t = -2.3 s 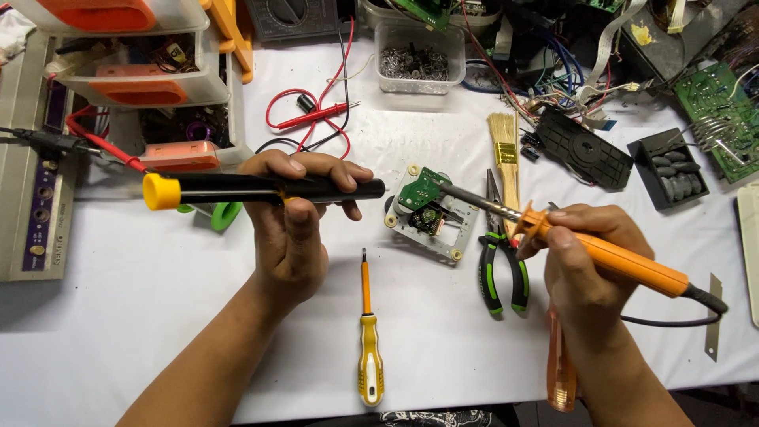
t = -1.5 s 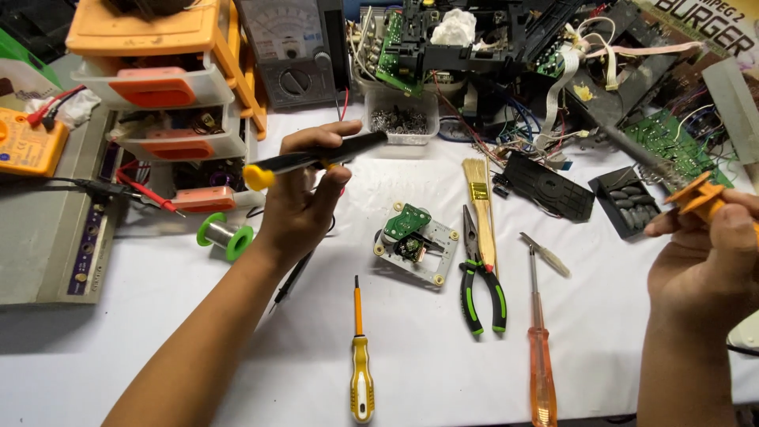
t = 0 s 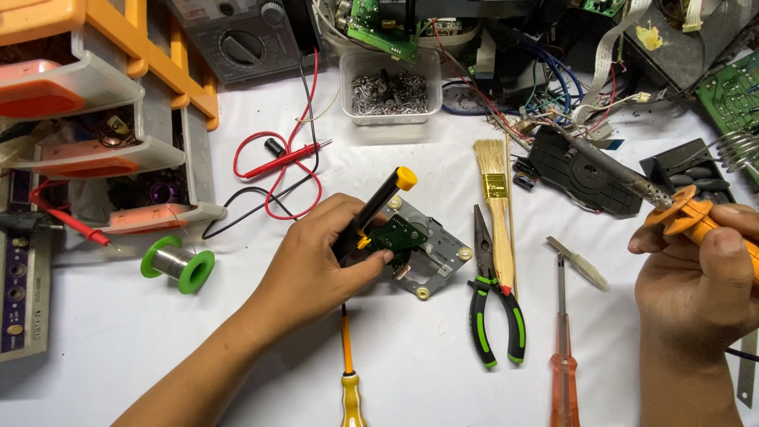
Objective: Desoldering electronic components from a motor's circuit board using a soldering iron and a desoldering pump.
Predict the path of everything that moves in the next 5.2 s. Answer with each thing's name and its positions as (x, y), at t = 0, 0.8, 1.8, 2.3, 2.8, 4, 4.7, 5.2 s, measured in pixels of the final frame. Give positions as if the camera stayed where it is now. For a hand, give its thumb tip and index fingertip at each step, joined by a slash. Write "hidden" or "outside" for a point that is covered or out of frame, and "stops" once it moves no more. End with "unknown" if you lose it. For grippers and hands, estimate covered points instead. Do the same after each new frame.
black desoldering pump with yellow cap: (370, 212) (366, 205) (388, 246) (387, 235) (171, 235) (297, 262) (306, 261) (270, 355)
orange soldering iron: (694, 221) (661, 231) (657, 239) outside hidden outside stops
metal motor assembly with green circuit board: (420, 247) (415, 242) (415, 257) (407, 254) (399, 258) (399, 258) (389, 258) (398, 247)
left hand: (385, 256)/(387, 225) (381, 247)/(379, 219) (376, 255)/(381, 220) (381, 249)/(378, 198) (241, 183)/(237, 168) (320, 223)/(329, 209) (320, 245)/(343, 228) (308, 258)/(303, 185)
right hand: (723, 240)/(713, 215) (690, 247)/(691, 225) (686, 246)/(687, 231) outside unknown

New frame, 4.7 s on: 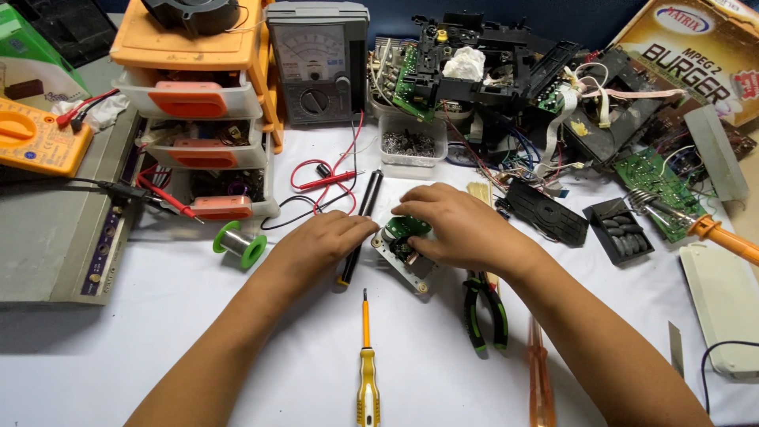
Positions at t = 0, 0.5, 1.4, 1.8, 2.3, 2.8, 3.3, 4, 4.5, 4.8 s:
black desoldering pump with yellow cap: (361, 225) (380, 224) stops
metal motor assembly with green circuit board: (407, 248) (416, 236) (402, 265) (405, 266) (404, 269) (408, 274) (410, 275) (411, 276) (412, 268) (414, 276)
left hand: (351, 239)/(371, 226) (367, 218)/(368, 174) (382, 231)/(406, 212) (388, 233)/(412, 219) (389, 236)/(415, 222) (392, 243)/(414, 230) (391, 244)/(412, 236) (399, 256)/(422, 235) (432, 318)/(426, 215) (442, 335)/(430, 224)
right hand: (414, 240)/(398, 211) (424, 227)/(418, 200) (418, 252)/(424, 224) (422, 254)/(428, 227) (421, 259)/(426, 225) (423, 262)/(426, 230) (424, 263)/(429, 230) (425, 267)/(433, 237) (425, 268)/(434, 255) (424, 276)/(433, 263)

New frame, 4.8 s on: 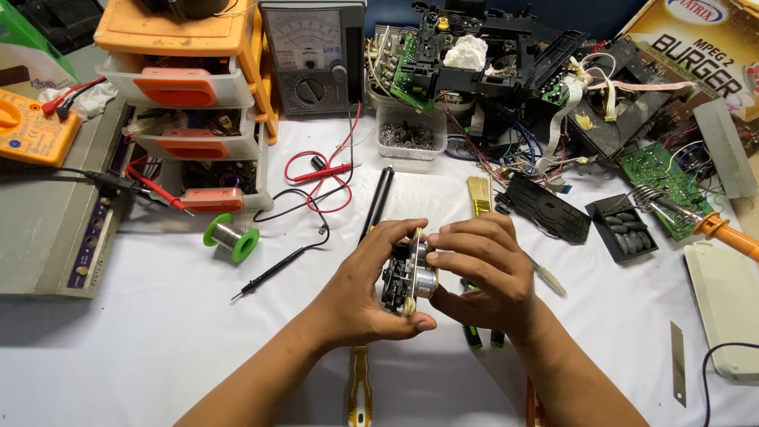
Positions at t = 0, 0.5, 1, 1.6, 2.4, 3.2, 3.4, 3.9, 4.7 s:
metal motor assembly with green circuit board: (408, 274) (402, 273) (406, 278) (406, 278) (408, 280) (385, 280) (384, 280) (386, 281) (396, 285)
left hand: (435, 336)/(425, 220) (427, 314)/(420, 228) (421, 299)/(429, 230) (412, 285)/(423, 239) (411, 286)/(429, 243) (359, 239)/(422, 231) (360, 237)/(428, 230) (358, 239)/(420, 225) (377, 254)/(427, 234)
right hand: (418, 274)/(426, 261) (411, 276)/(419, 262) (412, 277)/(423, 261) (418, 278)/(425, 257) (416, 281)/(428, 258) (410, 279)/(416, 234) (408, 278)/(415, 238) (406, 281)/(412, 231) (413, 274)/(415, 244)

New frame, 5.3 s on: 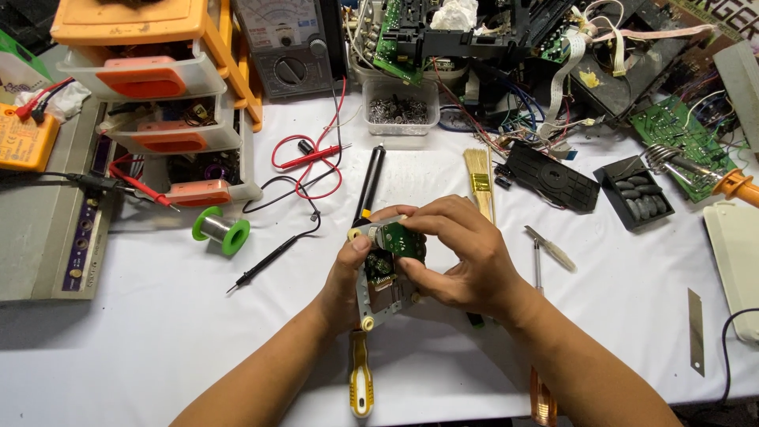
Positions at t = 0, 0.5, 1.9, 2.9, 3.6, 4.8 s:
metal motor assembly with green circuit board: (388, 268) (388, 270) (399, 255) (392, 240) (395, 246) (398, 254)
left hand: (366, 240)/(417, 211) (368, 242)/(418, 216) (434, 281)/(404, 226) (402, 254)/(377, 178) (405, 264)/(392, 188) (389, 241)/(395, 198)
right hand: (399, 256)/(400, 224) (399, 259)/(405, 228) (418, 278)/(396, 228) (413, 277)/(402, 213) (408, 282)/(401, 234) (395, 292)/(390, 247)

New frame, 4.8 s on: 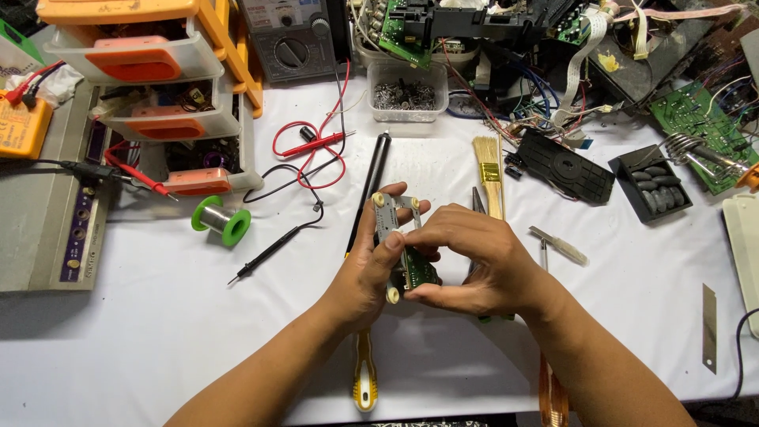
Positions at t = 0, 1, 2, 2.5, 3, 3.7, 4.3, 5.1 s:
metal motor assembly with green circuit board: (404, 248) (399, 249) (395, 245) (396, 246) (396, 247) (392, 247) stops
left hand: (396, 234)/(402, 188) (368, 217)/(403, 203) (386, 230)/(386, 187) (390, 235)/(391, 189) (391, 238)/(393, 191) (391, 243)/(387, 189) (390, 248)/(377, 184) (392, 251)/(379, 186)
right hand: (402, 289)/(397, 242) (404, 286)/(411, 250) (408, 276)/(396, 231) (408, 283)/(398, 234) (410, 284)/(398, 234) (407, 285)/(397, 238) (407, 287)/(400, 246) (408, 288)/(400, 245)

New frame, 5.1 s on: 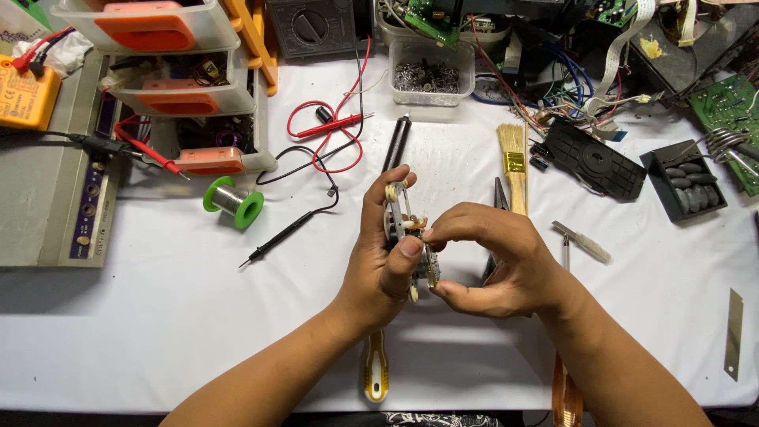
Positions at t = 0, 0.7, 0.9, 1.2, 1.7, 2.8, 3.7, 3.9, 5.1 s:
metal motor assembly with green circuit board: (409, 238) (405, 238) (405, 238) (404, 239) (408, 240) (415, 234) (378, 211) (354, 196) (426, 207)
left hand: (414, 244)/(401, 173) (422, 245)/(401, 170) (423, 247)/(403, 170) (421, 248)/(400, 169) (413, 252)/(396, 170) (395, 216)/(412, 169) (342, 198)/(355, 155) (321, 195)/(322, 143) (422, 252)/(397, 153)
right hand: (430, 283)/(424, 238) (434, 281)/(425, 239) (431, 282)/(427, 240) (433, 281)/(426, 240) (432, 281)/(425, 239) (418, 278)/(416, 235) (445, 239)/(464, 190) (470, 203)/(502, 125) (471, 226)/(471, 164)

